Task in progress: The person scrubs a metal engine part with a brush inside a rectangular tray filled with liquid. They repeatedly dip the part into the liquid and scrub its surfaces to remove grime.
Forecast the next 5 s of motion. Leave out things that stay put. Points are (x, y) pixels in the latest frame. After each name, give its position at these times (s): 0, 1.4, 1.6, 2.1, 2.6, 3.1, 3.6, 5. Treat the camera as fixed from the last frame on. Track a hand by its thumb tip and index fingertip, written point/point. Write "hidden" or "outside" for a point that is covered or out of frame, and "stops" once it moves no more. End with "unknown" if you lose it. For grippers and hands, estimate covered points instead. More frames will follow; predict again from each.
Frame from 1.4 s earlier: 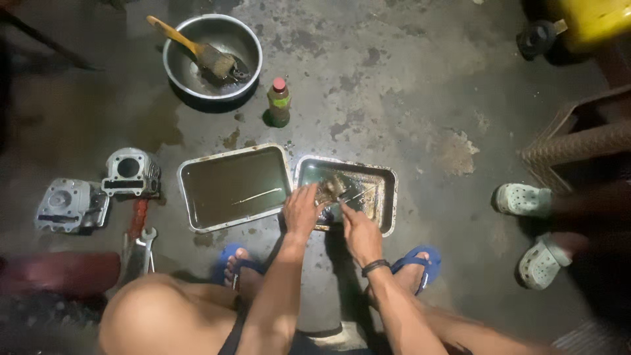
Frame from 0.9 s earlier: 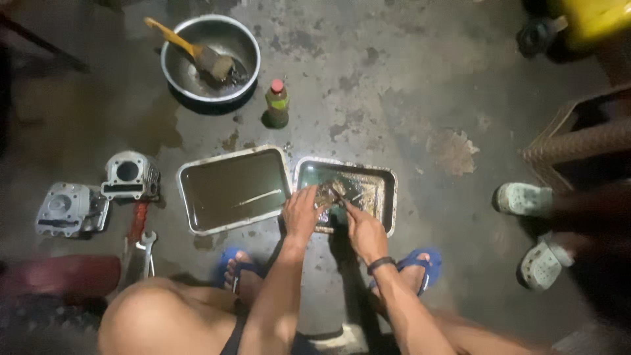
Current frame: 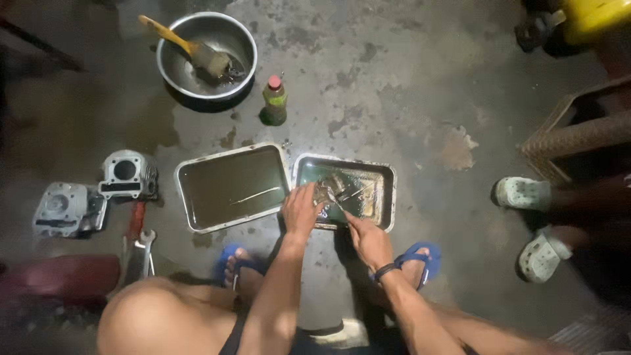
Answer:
grimy metal engine part: (328, 189) (330, 189) (331, 188) (331, 189) (330, 188) (329, 188) (326, 186) (342, 189)
small scrubbing brush: (337, 203) (338, 203) (338, 203) (337, 204) (357, 202) (353, 205) (325, 183) (361, 195)
left hand: (322, 205)/(314, 183) (322, 206)/(315, 185) (323, 206)/(316, 184) (323, 206)/(316, 184) (328, 203)/(315, 181) (323, 200)/(314, 181) (321, 202)/(313, 182) (327, 188)/(332, 180)
right hand: (352, 227)/(346, 215) (355, 221)/(347, 210) (351, 224)/(345, 215) (351, 224)/(344, 213) (369, 214)/(366, 206) (363, 228)/(360, 218) (334, 202)/(327, 192) (370, 216)/(367, 202)

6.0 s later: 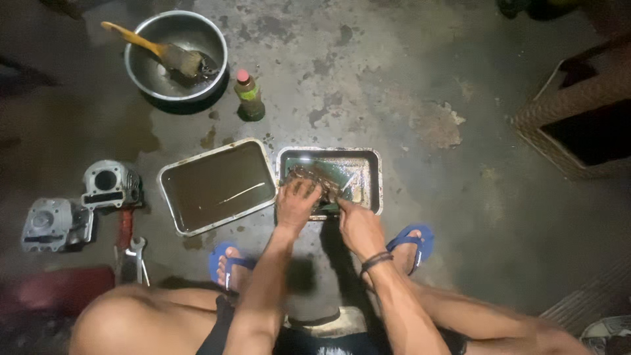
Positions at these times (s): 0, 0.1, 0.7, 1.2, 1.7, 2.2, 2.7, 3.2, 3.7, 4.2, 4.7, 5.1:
grimy metal engine part: (317, 186) (316, 185) (318, 182) (317, 183) (319, 182) (317, 180) (313, 176) (313, 175) (312, 174) (311, 172) (309, 175) (311, 180)
left hand: (314, 190)/(318, 188) (314, 192)/(318, 189) (312, 191)/(318, 188) (313, 189)/(318, 187) (312, 190)/(317, 187) (306, 190)/(316, 173) (319, 177)/(309, 164) (313, 185)/(308, 166) (316, 188)/(312, 169) (313, 188)/(310, 170) (311, 190)/(307, 164) (314, 197)/(309, 155)
right hand: (344, 213)/(337, 204) (348, 217)/(342, 210) (350, 210)/(342, 205) (350, 210)/(344, 203) (353, 205)/(348, 198) (355, 208)/(349, 200) (337, 208)/(332, 199) (349, 207)/(343, 197) (344, 203)/(341, 197) (341, 206)/(337, 196) stops

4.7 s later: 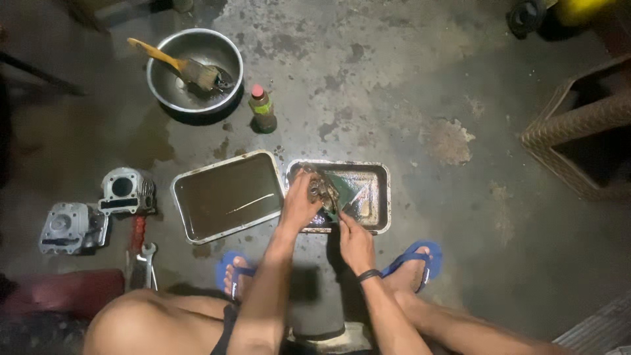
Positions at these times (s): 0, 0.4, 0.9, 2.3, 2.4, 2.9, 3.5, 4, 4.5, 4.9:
small scrubbing brush: (336, 207) (336, 205) (339, 204) (335, 221) (335, 217) (335, 215) (334, 216) (334, 213) (335, 215) (362, 201)
left hand: (320, 203)/(317, 177) (322, 210)/(319, 169) (320, 190)/(314, 177) (320, 201)/(306, 176) (316, 200)/(302, 178) (315, 195)/(300, 177) (319, 197)/(303, 179) (320, 197)/(303, 176) (323, 200)/(308, 177) (314, 185)/(296, 164)
right hand: (344, 223)/(341, 214) (346, 221)/(341, 212) (348, 222)/(344, 212) (348, 233)/(344, 227) (348, 230)/(344, 222) (348, 230)/(343, 220) (346, 234)/(341, 222) (346, 233)/(342, 221) (349, 230)/(343, 221) (373, 217)/(369, 210)

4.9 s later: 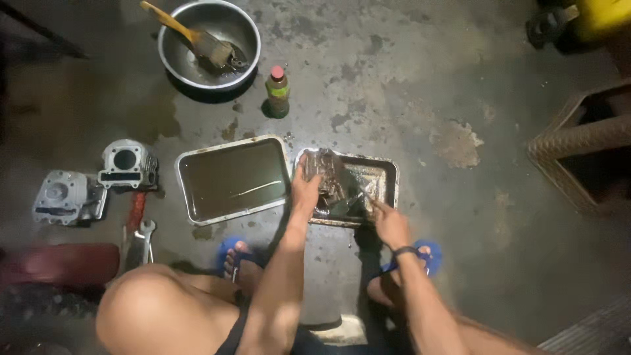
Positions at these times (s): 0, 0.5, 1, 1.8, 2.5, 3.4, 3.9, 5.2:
grimy metal engine part: (324, 175) (320, 173) (323, 174) (324, 181) (331, 176) (342, 176) (344, 174) (337, 174)
small scrubbing brush: (367, 196) (344, 198) (339, 199) (337, 200) (341, 200) (344, 203) (348, 189) (343, 199)
left hand: (322, 176)/(305, 153) (325, 181)/(315, 154) (320, 177)/(309, 155) (314, 175)/(312, 170) (327, 172)/(327, 167) (326, 171)/(325, 164) (328, 170)/(328, 164) (319, 169)/(320, 167)
right hand: (377, 214)/(373, 205) (356, 215)/(351, 206) (349, 220)/(344, 208) (341, 216)/(337, 204) (350, 220)/(344, 206) (352, 224)/(348, 210) (354, 207)/(350, 194) (350, 221)/(346, 205)

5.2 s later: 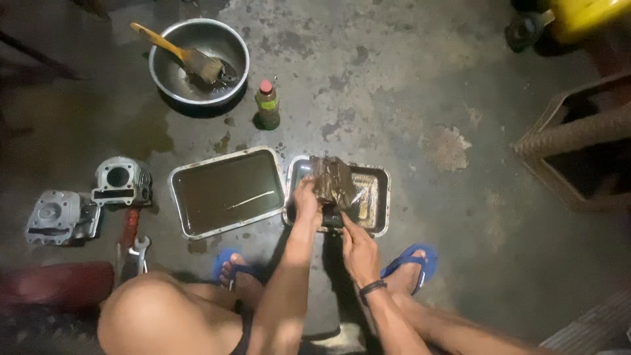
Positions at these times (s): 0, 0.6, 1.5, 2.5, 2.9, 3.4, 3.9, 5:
grimy metal engine part: (332, 181) (327, 190) (325, 195) (333, 204) stops
small scrubbing brush: (339, 206) (343, 214) (339, 211) (355, 203) (356, 201) (337, 209) (337, 201) (340, 203)
left hand: (314, 177)/(315, 175) (331, 208)/(321, 179) (314, 215)/(309, 205) (321, 196)/(319, 190) (326, 191)/(321, 188) (318, 182)/(319, 192) stops
right hand: (346, 227)/(342, 212) (349, 224)/(347, 219) (351, 221)/(350, 213) (363, 212)/(361, 206) (363, 219)/(359, 208) (346, 233)/(341, 215) (351, 228)/(343, 210) (355, 231)/(347, 211)

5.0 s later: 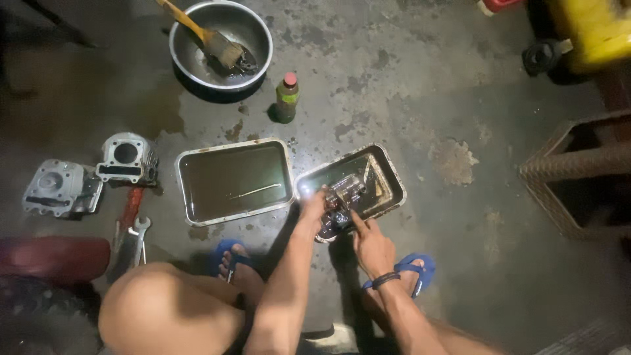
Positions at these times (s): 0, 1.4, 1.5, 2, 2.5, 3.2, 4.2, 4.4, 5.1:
grimy metal engine part: (341, 201) (341, 201) (343, 200) (342, 199) (332, 192) stops
small scrubbing brush: (346, 205) (364, 188) (363, 188) (391, 187) (351, 211) (349, 212) (356, 216) (348, 206) (351, 206)
left hand: (322, 182)/(324, 188) (327, 189)/(328, 195) (330, 191)/(327, 195) (345, 198)/(343, 198) (338, 189)/(332, 183) (332, 192)/(325, 187) stops
right hand: (358, 234)/(352, 213) (371, 215)/(368, 198) (373, 217)/(369, 199) (393, 209)/(395, 199) (359, 220)/(359, 215) (357, 230)/(357, 223) (359, 230)/(362, 226) (356, 225)/(356, 215) (357, 223)/(358, 215)

